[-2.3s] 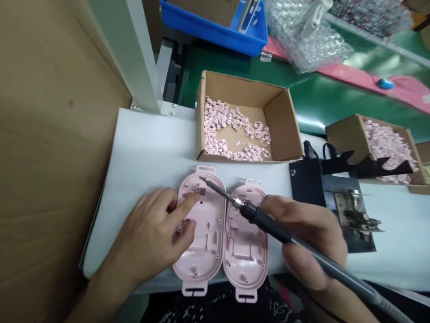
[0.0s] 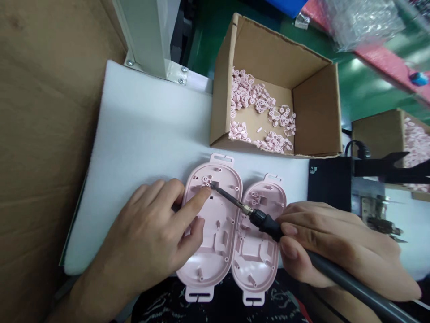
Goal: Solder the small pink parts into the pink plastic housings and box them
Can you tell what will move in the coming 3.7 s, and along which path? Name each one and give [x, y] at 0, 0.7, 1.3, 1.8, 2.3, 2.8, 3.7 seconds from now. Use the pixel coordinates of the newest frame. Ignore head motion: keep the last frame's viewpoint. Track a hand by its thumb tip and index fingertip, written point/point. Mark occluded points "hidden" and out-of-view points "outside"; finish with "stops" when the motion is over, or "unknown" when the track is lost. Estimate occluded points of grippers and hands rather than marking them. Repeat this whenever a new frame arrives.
soldering iron: [296, 244] [294, 243] [353, 260] [407, 276] [394, 263] [390, 262] [382, 258]
pink plastic housing: [209, 230] [209, 228] [209, 226] [206, 206] stops
left hand: [195, 214]/[209, 192] [194, 214]/[208, 191] [192, 214]/[208, 191] [267, 229]/[267, 206] [261, 223]/[261, 200] [256, 225]/[262, 201] [259, 224]/[261, 201]

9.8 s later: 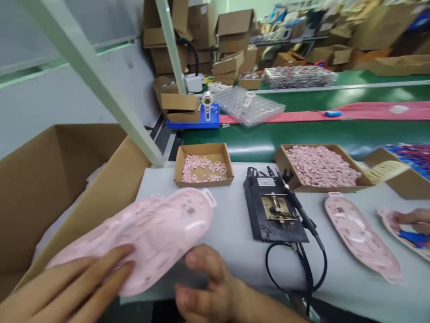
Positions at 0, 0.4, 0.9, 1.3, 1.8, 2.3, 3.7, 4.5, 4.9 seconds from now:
pink plastic housing: hidden [170, 238] [165, 236] [173, 241] [169, 245] [173, 246] [164, 233] [161, 227] [161, 227]
pink plastic housing: hidden [206, 232] [200, 222] [200, 222] [200, 222] [200, 222] [200, 222] [209, 225] [214, 237]
right hand: [191, 286]/[177, 286] [215, 260]/[207, 254] [206, 186]/[207, 185] [197, 168]/[203, 165] [168, 223]/[165, 222] [171, 228]/[167, 227] [202, 168]/[207, 168] [220, 221]/[217, 221] [222, 228]/[222, 225]

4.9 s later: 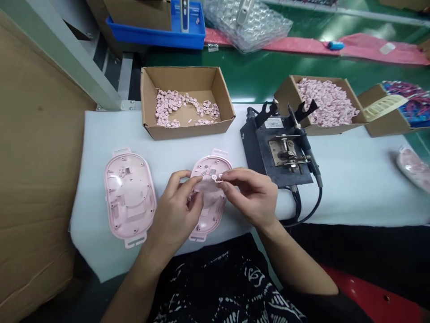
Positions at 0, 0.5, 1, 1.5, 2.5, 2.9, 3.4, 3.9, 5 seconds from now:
soldering iron: [307, 151] [307, 151] [307, 151] [307, 151] [307, 151] [307, 151] [307, 151] [307, 151] [319, 189]
pink plastic housing: [208, 196] [202, 207] [205, 215] [204, 215] [205, 211] [205, 211] [205, 211] [210, 217] [212, 204]
small pink plastic part: [216, 179] [203, 180] hidden hidden hidden hidden [202, 180] hidden [205, 174]
left hand: [198, 190]/[203, 177] [197, 194]/[203, 182] [199, 201]/[199, 189] [197, 196]/[196, 190] [198, 197]/[200, 182] [197, 197]/[200, 185] [199, 198]/[205, 185] [206, 190]/[204, 182] [206, 182]/[205, 177]
right hand: [223, 183]/[223, 181] [210, 171]/[203, 162] [198, 146]/[195, 141] [197, 145]/[193, 147] [219, 186]/[202, 182] [220, 184]/[202, 179] [210, 177]/[199, 168] [214, 187]/[200, 177] [306, 187]/[318, 177]

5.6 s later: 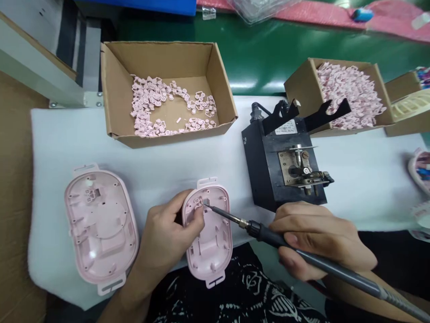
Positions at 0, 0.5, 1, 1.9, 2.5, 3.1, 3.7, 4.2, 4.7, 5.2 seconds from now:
soldering iron: [296, 249] [292, 247] [292, 244] [293, 241] [332, 234] [256, 241] [195, 247] [191, 242] stops
pink plastic housing: [102, 228] [102, 228] [102, 228] [102, 228] [102, 228] [126, 245] [128, 248] stops
pink plastic housing: [208, 231] [208, 232] [208, 232] [208, 232] [204, 218] stops
left hand: [199, 208]/[202, 197] [200, 208]/[202, 199] [200, 210]/[202, 199] [199, 210]/[202, 200] [193, 238]/[163, 200] [114, 211]/[99, 195] [118, 219]/[125, 203] [120, 218]/[127, 200] stops
right hand: [277, 245]/[290, 251] [269, 239]/[283, 246] [276, 232]/[284, 239] [278, 225]/[288, 236] [334, 217]/[332, 231] unknown

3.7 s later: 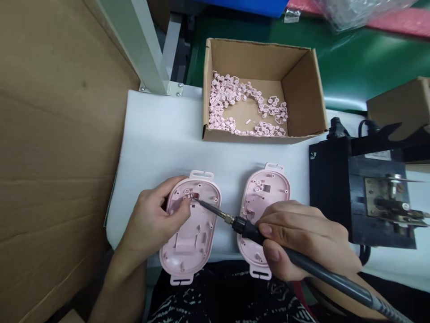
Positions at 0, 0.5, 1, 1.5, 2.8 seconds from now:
soldering iron: [279, 247] [273, 240] [275, 235] [274, 238] hidden
left hand: [187, 198]/[194, 185] [188, 198]/[195, 183] [188, 198]/[196, 183] [188, 198]/[196, 183] [196, 189]/[188, 168]
right hand: [263, 238]/[261, 238] [256, 228]/[255, 230] [255, 221]/[257, 226] [256, 228]/[257, 228] unknown

